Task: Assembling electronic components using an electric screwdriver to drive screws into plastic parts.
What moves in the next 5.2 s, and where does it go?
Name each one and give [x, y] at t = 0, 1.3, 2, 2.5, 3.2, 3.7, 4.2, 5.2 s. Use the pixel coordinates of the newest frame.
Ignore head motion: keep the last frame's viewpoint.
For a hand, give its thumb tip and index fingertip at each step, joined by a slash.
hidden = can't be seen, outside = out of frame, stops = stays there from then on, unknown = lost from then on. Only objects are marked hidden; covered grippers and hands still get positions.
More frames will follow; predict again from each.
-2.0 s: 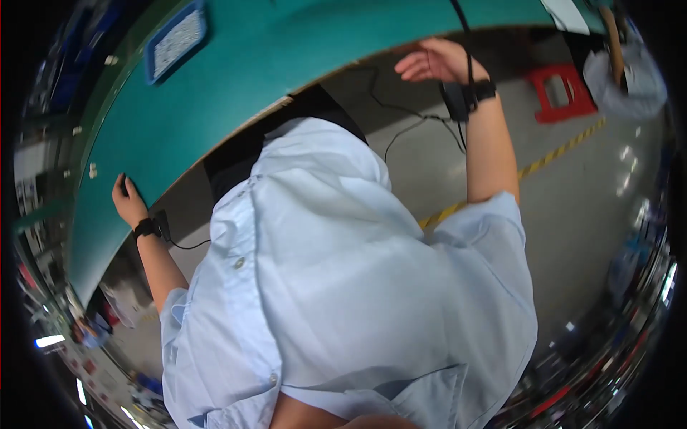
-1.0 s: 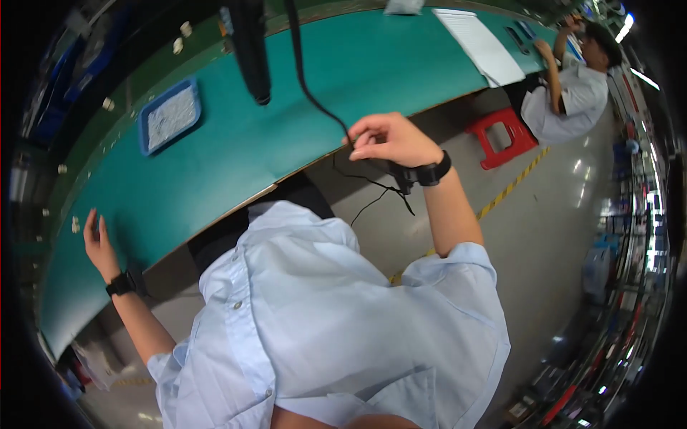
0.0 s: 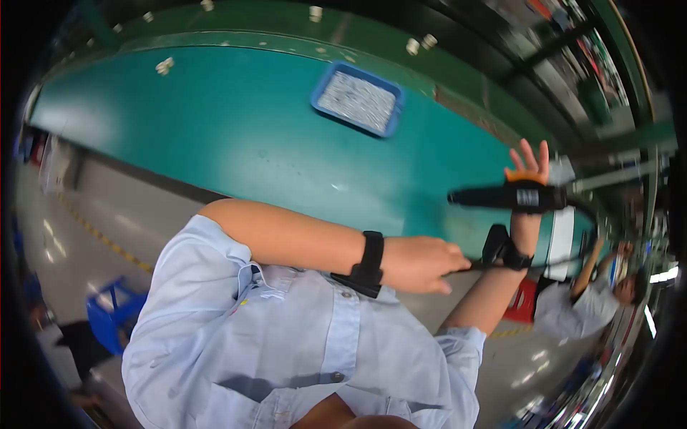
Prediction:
black and orange electric screwdriver: [517, 196] [488, 144] [502, 79] [488, 78] [491, 83] [483, 79] [479, 78] [418, 88]
small cream cylindrical plastic part: [316, 14] [338, 20] [346, 133] [351, 146] stops
left hand: [451, 285]/[461, 272] [348, 36]/[347, 30] [349, 156]/[355, 142] [353, 115]/[357, 104] [354, 113]/[355, 105] [356, 103]/[358, 97] [353, 100]/[357, 96] [392, 118]/[390, 109]
right hand: [542, 174]/[542, 151] [510, 154]/[514, 125] [585, 89]/[546, 40] [533, 66]/[506, 33] [504, 68]/[487, 44] [491, 61]/[475, 40] [476, 60]/[466, 43] [471, 43]/[466, 50]

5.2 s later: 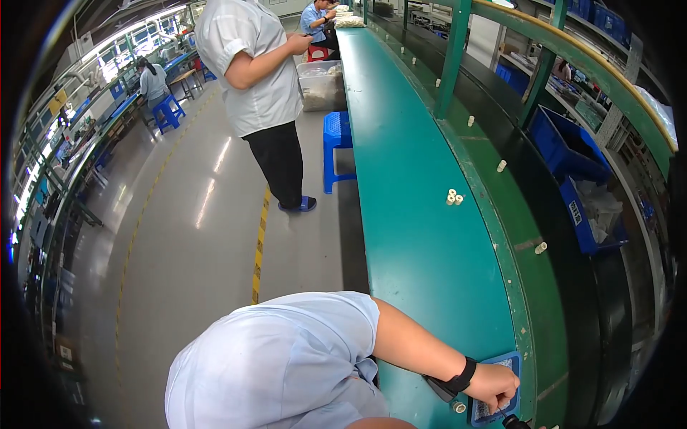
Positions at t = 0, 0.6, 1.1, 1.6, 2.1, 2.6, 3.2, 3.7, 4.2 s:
black and orange electric screwdriver: [516, 424] [515, 421] [513, 426] [511, 427] [512, 425] outside outside outside outside
left hand: [489, 411]/[495, 406] [490, 412]/[494, 407] [487, 416]/[492, 410] [483, 422]/[488, 412] [484, 424]/[495, 413] [500, 409]/[510, 402] [448, 412]/[475, 406] [446, 412]/[458, 406] [445, 411]/[457, 406]
right hand: [560, 428]/outside outside outside outside outside outside unknown

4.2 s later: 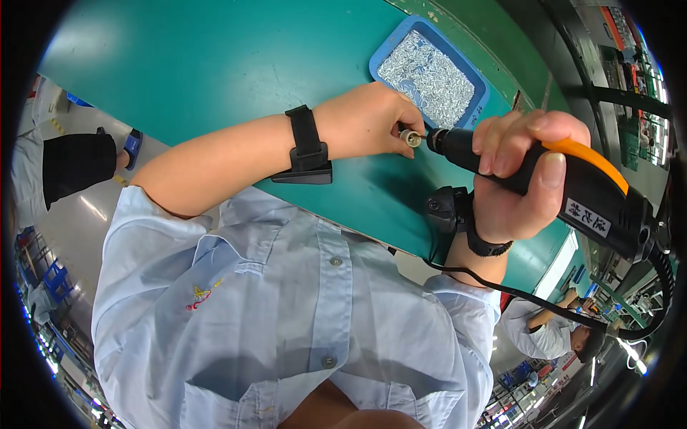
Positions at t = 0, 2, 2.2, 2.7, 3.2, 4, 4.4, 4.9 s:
black and orange electric screwdriver: [547, 178] [592, 222] [586, 231] [585, 233] [583, 236] [575, 194] [564, 180] [552, 169]
left hand: [406, 152]/[414, 134] [428, 124]/[431, 112] [431, 136]/[434, 126] [434, 142]/[434, 127] [433, 144]/[432, 129] [403, 139]/[410, 120] [400, 142]/[415, 126] [404, 143]/[416, 124]
right hand: [552, 159]/[543, 120] [623, 271]/[634, 209] [616, 280]/[626, 218] [616, 280]/[625, 219] [612, 292]/[625, 230] [612, 190]/[594, 140] [579, 163]/[553, 114] [553, 143]/[539, 105]

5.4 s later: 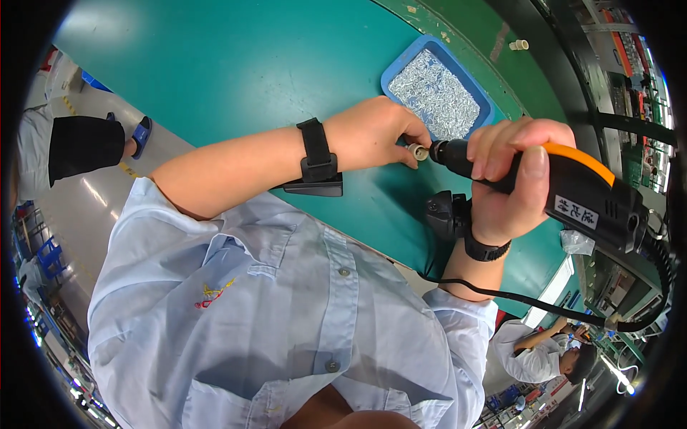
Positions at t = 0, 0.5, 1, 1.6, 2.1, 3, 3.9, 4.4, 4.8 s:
black and orange electric screwdriver: [542, 180] [574, 292] [593, 350] [606, 285] [590, 222] [593, 212] [591, 206] [582, 202] [577, 195]
small cream cylindrical plastic part: [419, 152] [441, 123] [479, 47] outside stops
small cream cylindrical plastic part: hidden outside outside [454, 4] [403, 158] stops
left hand: [413, 161]/[424, 144] [408, 139]/[428, 119] outside [449, 22]/[456, 12] [397, 172]/[412, 160] [441, 100]/[445, 96] [443, 125]/[448, 116] [440, 139]/[443, 130] [440, 140]/[444, 127]
right hand: [540, 155]/[527, 132] [573, 345]/[638, 265] [585, 411]/[544, 426] unknown

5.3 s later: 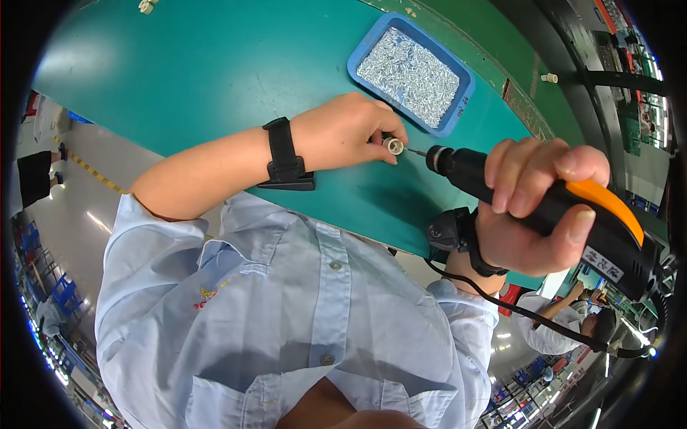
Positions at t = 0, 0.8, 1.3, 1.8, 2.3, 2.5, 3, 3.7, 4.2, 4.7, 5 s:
black and orange electric screwdriver: [550, 208] [536, 180] [590, 205] [602, 198] [599, 188] [596, 179] [592, 172] [579, 153] [575, 148] [600, 188] [596, 188]
small cream cylindrical plastic part: [394, 146] [404, 152] [412, 152] [406, 150] stops
left hand: [387, 160]/[397, 143] [399, 163]/[406, 147] [412, 158]/[424, 150] [430, 103]/[438, 90] [440, 89]/[438, 86] [440, 95]/[437, 89] [442, 96]/[442, 90] [439, 112]/[438, 99] [436, 116]/[434, 102] [440, 129]/[437, 117] [440, 136]/[447, 109]
right hand: [587, 236]/[567, 164] [532, 163]/[513, 128] [648, 224]/[641, 185] [648, 194]/[632, 167] [641, 168]/[623, 149] [633, 156]/[614, 138] [621, 141]/[605, 127] [615, 119]/[593, 113] [618, 133]/[599, 113] [631, 201]/[618, 152] [639, 192]/[622, 137]

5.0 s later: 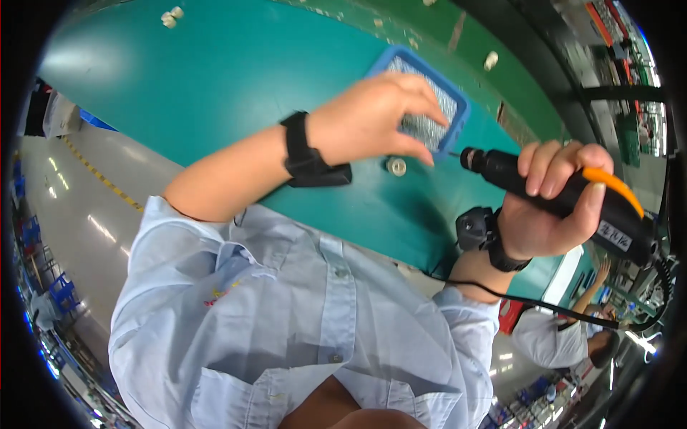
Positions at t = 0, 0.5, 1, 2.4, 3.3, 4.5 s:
black and orange electric screwdriver: [564, 193] [533, 210] [519, 195] [580, 216] [578, 202] [565, 192]
small cream cylindrical plastic part: [397, 166] [401, 170] [406, 166] outside hidden hidden
small cream cylindrical plastic part: hidden hidden hidden hidden [427, 156] [400, 167]
left hand: [428, 158]/[435, 134] [395, 185]/[405, 168] [403, 178]/[411, 163] outside [399, 160]/[410, 149] [428, 108]/[432, 101]
right hand: [606, 191]/[586, 145] [573, 222]/[553, 169] [527, 192]/[517, 148] [604, 235]/[599, 198] [611, 220]/[602, 170] [598, 197]/[584, 154]

